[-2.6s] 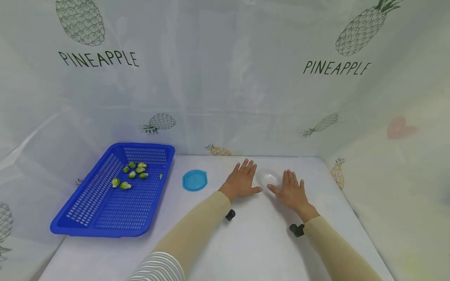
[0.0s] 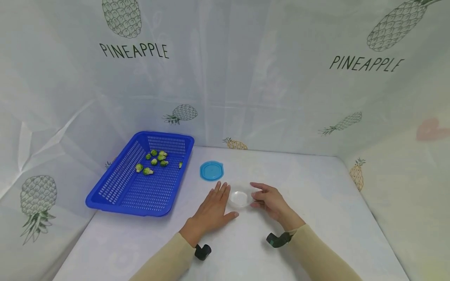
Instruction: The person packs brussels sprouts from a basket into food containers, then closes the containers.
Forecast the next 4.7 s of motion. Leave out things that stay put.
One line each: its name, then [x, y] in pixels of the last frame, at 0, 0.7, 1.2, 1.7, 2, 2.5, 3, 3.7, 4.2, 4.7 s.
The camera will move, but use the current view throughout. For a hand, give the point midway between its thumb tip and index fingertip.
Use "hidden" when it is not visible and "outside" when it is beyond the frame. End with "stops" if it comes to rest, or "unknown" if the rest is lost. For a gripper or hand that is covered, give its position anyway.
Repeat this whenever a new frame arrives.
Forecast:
left hand: [234, 202] [233, 203] [233, 204] [233, 203] [228, 193] [189, 160] [155, 146] [145, 159] [147, 166] [151, 169]

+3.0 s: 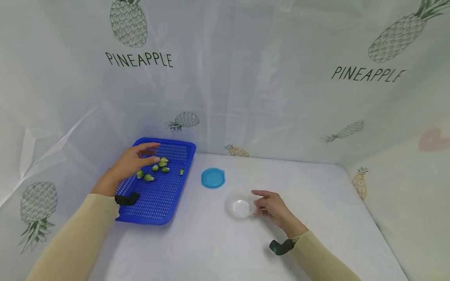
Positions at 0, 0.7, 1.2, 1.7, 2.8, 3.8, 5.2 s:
pale green brussels sprout: [148, 178] [148, 178] [148, 178] [152, 174] [157, 172] [159, 161] [201, 172]
left hand: [157, 153] [147, 165] [148, 173] [152, 175] [157, 174] [157, 162] [200, 175]

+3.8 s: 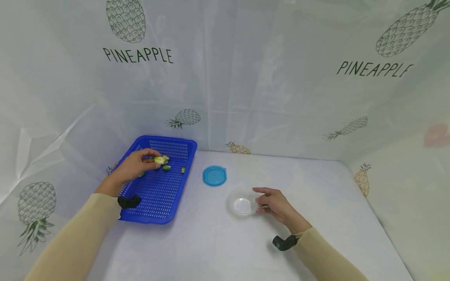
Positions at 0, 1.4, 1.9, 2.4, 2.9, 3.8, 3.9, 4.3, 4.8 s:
pale green brussels sprout: [160, 160] [202, 171] [218, 180] [231, 188] [237, 190] [245, 196] [244, 196] [244, 196] [245, 202]
left hand: [158, 161] [202, 174] [218, 184] [232, 190] [238, 193] [246, 198] stops

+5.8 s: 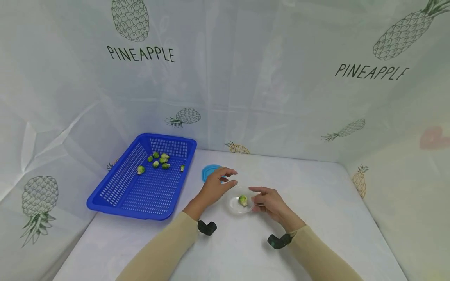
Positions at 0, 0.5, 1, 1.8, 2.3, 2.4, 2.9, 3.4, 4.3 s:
left hand: [239, 179] [224, 163] [185, 139] [173, 144] [179, 155] [180, 157] [183, 167] [183, 169] [181, 174]

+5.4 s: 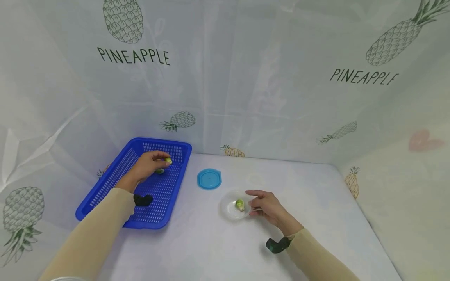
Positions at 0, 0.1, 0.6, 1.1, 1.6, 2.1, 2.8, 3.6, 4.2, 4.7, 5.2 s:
small green brussels sprout: [169, 161] [169, 160] [173, 159] [188, 164] [205, 176] [223, 189] [230, 194] [229, 195] [230, 203] stops
left hand: [167, 161] [167, 160] [171, 160] [188, 166] [206, 179] [225, 192] [233, 197] [232, 198] [232, 198] [233, 197] [232, 188]

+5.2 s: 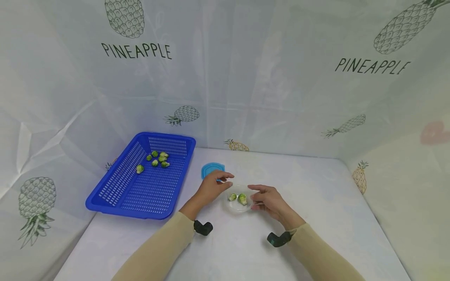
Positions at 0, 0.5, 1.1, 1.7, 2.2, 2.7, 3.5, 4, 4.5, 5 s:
green brussels sprout: [165, 164] [165, 164] [165, 164] [165, 164] [165, 164] [165, 164] [167, 167] [168, 162] [169, 158] [171, 154]
left hand: [234, 182] [229, 170] [188, 145] [165, 140] [164, 152] [163, 161] [167, 167] [168, 165] [169, 158] [170, 154]

